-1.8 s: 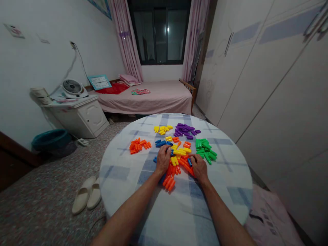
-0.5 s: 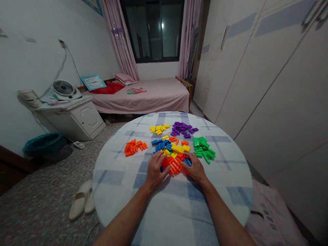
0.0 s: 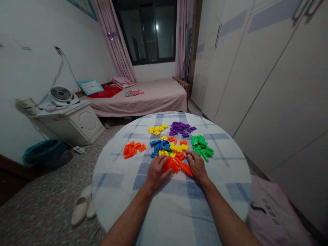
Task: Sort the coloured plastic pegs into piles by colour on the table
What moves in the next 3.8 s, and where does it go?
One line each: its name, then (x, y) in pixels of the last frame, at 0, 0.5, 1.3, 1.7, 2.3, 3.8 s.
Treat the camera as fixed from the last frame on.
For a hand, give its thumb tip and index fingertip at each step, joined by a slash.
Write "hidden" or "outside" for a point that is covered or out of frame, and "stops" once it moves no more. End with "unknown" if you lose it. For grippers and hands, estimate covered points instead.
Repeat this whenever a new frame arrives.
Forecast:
bunch of orange pegs: (172, 166) (171, 170) (168, 169) (131, 154) (129, 163) (129, 163)
bunch of orange pegs: hidden hidden hidden (165, 167) (165, 167) (154, 160)
bunch of blue pegs: (158, 167) (156, 167) (153, 165) stops
left hand: (171, 169)/(168, 158) (164, 163)/(163, 156) (172, 171)/(171, 167) (135, 153)/(133, 151) (169, 173)/(168, 158) (157, 160)/(157, 155)

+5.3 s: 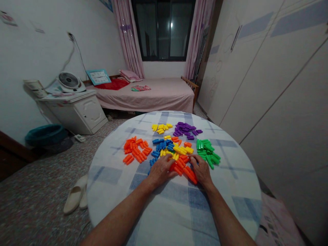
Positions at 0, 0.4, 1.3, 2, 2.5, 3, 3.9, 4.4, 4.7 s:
bunch of orange pegs: (176, 168) (173, 165) (174, 168) (150, 147) (149, 148) (149, 148) (149, 148) (149, 148) hidden
bunch of orange pegs: (182, 161) (182, 161) (182, 161) (182, 161) (182, 163) (181, 163) (178, 168) (171, 161) (143, 146)
left hand: (177, 173)/(176, 164) (174, 169)/(177, 162) (179, 172)/(177, 166) (155, 152)/(155, 145) (180, 172)/(182, 167) (178, 169)/(181, 161) (179, 173)/(184, 162) (172, 163)/(175, 156) (145, 147)/(144, 137)
right hand: (192, 157)/(188, 157) (191, 157)/(188, 157) (191, 157)/(188, 157) (191, 157)/(188, 157) (191, 158)/(188, 158) (187, 163)/(184, 157) (187, 165)/(182, 161) stops

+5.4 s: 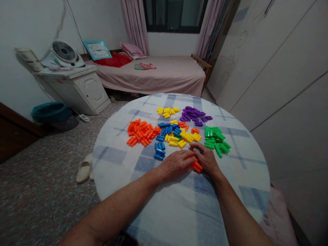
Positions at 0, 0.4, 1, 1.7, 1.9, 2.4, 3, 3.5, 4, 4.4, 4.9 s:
long orange peg cluster: (196, 165) (187, 155) (152, 128) (143, 127) (142, 133) hidden hidden hidden hidden hidden hidden
blue peg block: (199, 150) (199, 151) (199, 151) (199, 151) (196, 155) (198, 153) (198, 155) (190, 155) stops
bunch of blue pegs: (160, 152) (160, 152) (160, 152) (160, 152) (162, 155) (170, 162) (169, 161) (178, 137) (168, 145) stops
left hand: (192, 167)/(196, 162) (185, 156)/(183, 154) (155, 134)/(160, 129) (153, 132)/(156, 125) (163, 134)/(165, 130) (171, 138)/(169, 131) (171, 177)/(173, 146) (185, 146)/(179, 127) (166, 121)/(166, 120) (166, 120)/(169, 122) (167, 121)/(170, 122)
right hand: (194, 149)/(190, 146) (194, 149)/(190, 146) (194, 149)/(190, 146) (194, 148)/(190, 146) (195, 146)/(192, 144) (202, 141)/(195, 142) (199, 143)/(193, 144) (197, 144)/(194, 143) (197, 145)/(193, 144) (197, 151)/(197, 146) (187, 141)/(187, 133)

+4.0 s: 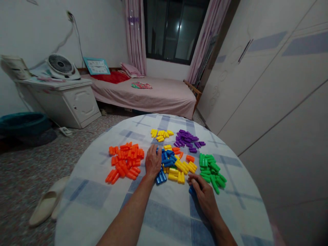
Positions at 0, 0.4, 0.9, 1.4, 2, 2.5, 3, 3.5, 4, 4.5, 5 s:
orange peg block: (190, 159) (190, 159) (190, 159) (188, 157) (184, 153) (182, 156) (184, 154) (186, 154) (186, 155) (187, 150) (179, 150)
left hand: (160, 147)/(160, 144) (160, 146)/(163, 147) (161, 147)/(164, 147) (162, 146)/(164, 150) (166, 150)/(166, 148) (165, 150)/(166, 148) (165, 150)/(166, 148) (164, 149)/(166, 148) (164, 150)/(166, 147) (173, 156)/(175, 145) (174, 159)/(178, 147)
right hand: (193, 178)/(189, 175) (192, 184)/(193, 177) (183, 173)/(182, 162) (186, 157)/(185, 155) (181, 155)/(180, 151) (180, 157)/(181, 154) (183, 157)/(183, 151) (185, 155)/(186, 150) (185, 157)/(185, 149) (183, 151)/(188, 145) (177, 154)/(178, 146)

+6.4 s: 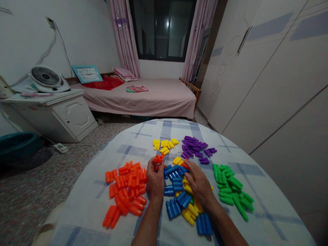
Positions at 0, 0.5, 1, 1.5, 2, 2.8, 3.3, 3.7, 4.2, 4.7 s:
orange peg block: (158, 159) (136, 148) stops
orange peg block: (185, 165) (185, 165) (185, 165) (185, 165) (186, 165) (180, 167) (175, 164) (155, 157) (150, 162) (149, 162)
single orange peg: hidden (151, 165) (147, 162) (144, 159) (144, 159) (144, 159) (144, 159) (144, 159) (144, 159) hidden
left hand: (163, 161)/(158, 158) (154, 161)/(143, 158) (153, 159)/(154, 159) (158, 160)/(161, 160) (169, 163)/(170, 162) (177, 171)/(181, 166) (174, 167)/(175, 164) (154, 160)/(154, 161) (156, 162)/(151, 160) (157, 164)/(151, 160)
right hand: (186, 173)/(185, 162) (186, 173)/(184, 164) (188, 173)/(184, 168) (188, 173)/(186, 168) (188, 174)/(184, 169) (186, 177)/(179, 171) (189, 174)/(184, 169) stops

